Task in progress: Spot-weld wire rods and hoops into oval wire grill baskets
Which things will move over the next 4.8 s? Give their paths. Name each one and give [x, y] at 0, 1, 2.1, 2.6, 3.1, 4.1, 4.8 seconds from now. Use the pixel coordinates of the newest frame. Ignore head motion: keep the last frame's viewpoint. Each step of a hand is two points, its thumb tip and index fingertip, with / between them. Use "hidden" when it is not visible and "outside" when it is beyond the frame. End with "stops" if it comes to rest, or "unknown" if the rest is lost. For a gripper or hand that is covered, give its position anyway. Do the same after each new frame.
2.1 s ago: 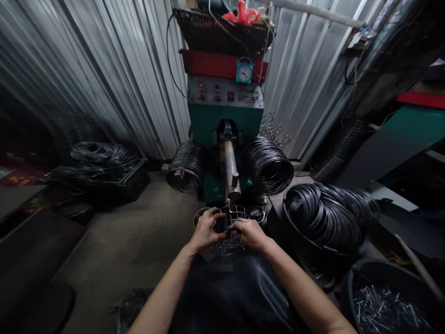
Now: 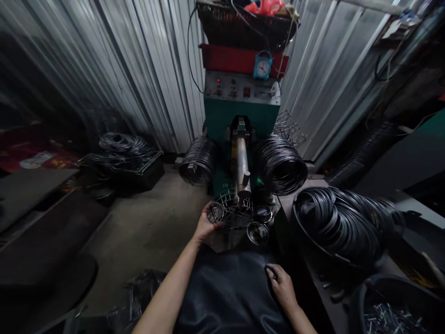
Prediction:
oval wire grill basket: [233, 212] [239, 236] [237, 219] [236, 211] [232, 214] [241, 243] [245, 246]
bunch of short wire rods: [270, 271] [243, 239] [252, 222] [277, 259] [278, 265] [246, 241] [249, 246]
left hand: [225, 220]/[213, 201] [229, 244]/[230, 221] [232, 220]/[230, 202] [230, 215]/[225, 194] [225, 218]/[210, 202] [235, 250]/[237, 227] [238, 254]/[239, 230]
right hand: [267, 268]/[265, 266] [244, 248]/[236, 240] [247, 222]/[250, 212] [277, 254]/[276, 251] [271, 262]/[270, 259] [248, 245]/[240, 244] [250, 254]/[241, 248]

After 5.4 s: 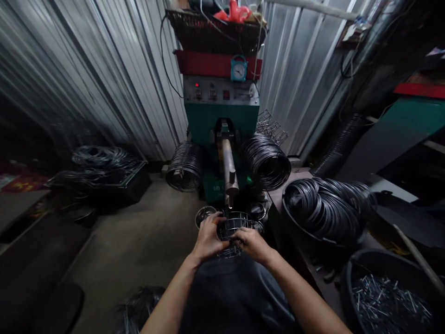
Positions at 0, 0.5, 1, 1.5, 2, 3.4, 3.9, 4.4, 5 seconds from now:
oval wire grill basket: [232, 233] [229, 224] [227, 221] [231, 226] [231, 229] [229, 214] [230, 210] [228, 209] [233, 238]
bunch of short wire rods: [235, 238] [233, 224] [233, 215] [234, 230] [234, 231] [268, 265] [272, 264] [272, 283] [247, 239]
left hand: [224, 240]/[226, 220] [224, 227]/[224, 209] [226, 219]/[225, 202] [223, 232]/[224, 217] [225, 232]/[225, 217] [225, 210]/[223, 197] [226, 209]/[225, 195] [218, 221]/[206, 200] [226, 251]/[226, 227]
right hand: [235, 242]/[229, 240] [233, 227]/[227, 226] [234, 219]/[228, 218] [235, 233]/[228, 231] [235, 233]/[229, 231] [264, 255]/[266, 254] [271, 253]/[270, 252] [266, 282]/[263, 280] [247, 253]/[244, 243]

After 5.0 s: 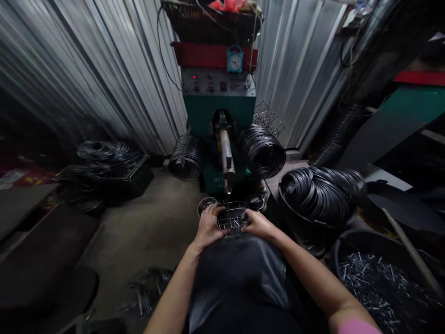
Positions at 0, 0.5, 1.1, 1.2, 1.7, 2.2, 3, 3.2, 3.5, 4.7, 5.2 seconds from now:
oval wire grill basket: [232, 219] [233, 223] [229, 214] [228, 212] [226, 208] [228, 201] [227, 195] [226, 198] [224, 199] [230, 220] [228, 219]
bunch of short wire rods: [244, 219] [240, 225] [234, 216] [233, 213] [232, 207] [247, 215] [263, 237] [262, 232] [263, 237] [237, 223] [232, 219]
left hand: [225, 230]/[225, 209] [227, 229]/[227, 209] [223, 221]/[223, 203] [222, 219]/[222, 201] [223, 210]/[223, 195] [223, 204]/[220, 189] [223, 198]/[218, 185] [223, 198]/[219, 184] [217, 211]/[203, 192] [222, 228]/[223, 209] [220, 226]/[221, 207]
right hand: [244, 231]/[241, 222] [238, 230]/[232, 225] [235, 220]/[228, 218] [235, 218]/[227, 215] [232, 209]/[227, 207] [244, 214]/[243, 212] [260, 231]/[261, 228] [261, 228]/[261, 226] [262, 231]/[261, 231] [234, 224]/[229, 223] [237, 228]/[225, 219]

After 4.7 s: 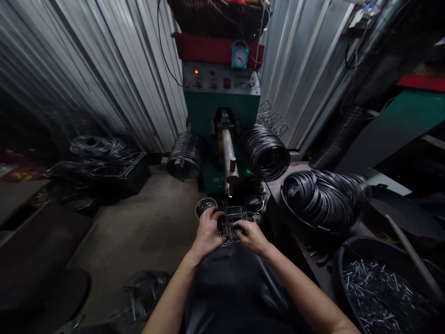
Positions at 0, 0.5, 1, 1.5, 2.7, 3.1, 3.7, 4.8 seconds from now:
oval wire grill basket: [232, 225] [230, 224] [230, 220] [229, 212] [231, 213] [229, 212] [228, 211] [206, 229]
bunch of short wire rods: [238, 229] [234, 224] [235, 221] [236, 208] [261, 249] [264, 245] hidden hidden
left hand: [222, 234]/[224, 213] [221, 231]/[222, 211] [224, 227]/[222, 207] [224, 214]/[223, 197] [222, 215]/[221, 198] [222, 215]/[222, 199] [221, 183]/[220, 187] [104, 287]/[112, 284]
right hand: [236, 230]/[230, 229] [238, 234]/[226, 224] [236, 225]/[228, 223] [233, 210]/[229, 209] [259, 244]/[255, 247] [261, 239]/[254, 243] [231, 184]/[234, 190] [206, 216]/[211, 218]

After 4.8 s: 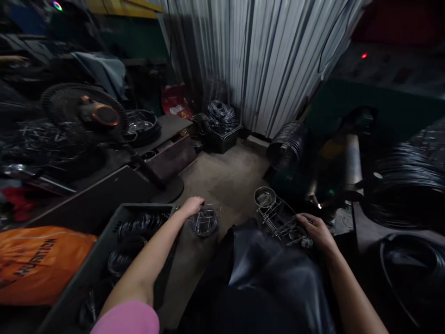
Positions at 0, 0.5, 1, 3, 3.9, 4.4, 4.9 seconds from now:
oval wire grill basket: [282, 223] [280, 214] [283, 228] [292, 268] [292, 268] [292, 268] [291, 274]
wire hoop: hidden hidden hidden hidden [417, 261] outside [299, 263]
right hand: [296, 214]/[292, 218] [298, 216]/[297, 220] [318, 238]/[311, 243] unknown

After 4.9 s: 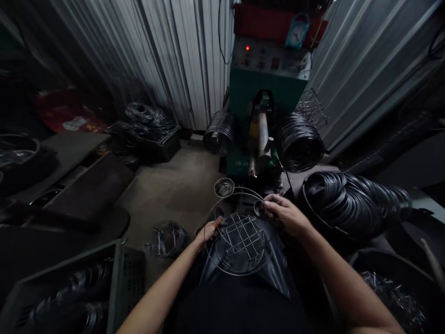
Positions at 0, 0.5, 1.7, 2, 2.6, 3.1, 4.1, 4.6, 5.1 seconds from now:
oval wire grill basket: [244, 234] [244, 239] [243, 238] [242, 240] [243, 241] [241, 239] [241, 234] [229, 235] [239, 240]
wire hoop: [236, 223] [243, 242] [241, 242] [240, 243] [240, 243] [240, 243] [242, 241] [233, 235] [240, 244]
right hand: [262, 202]/[265, 207] [265, 227]/[268, 232] [262, 228]/[255, 221] [260, 232]/[255, 223] [267, 253]/[259, 227] [265, 245]/[258, 228] [262, 237]/[258, 225] [229, 231]/[223, 232] [263, 231]/[261, 227]

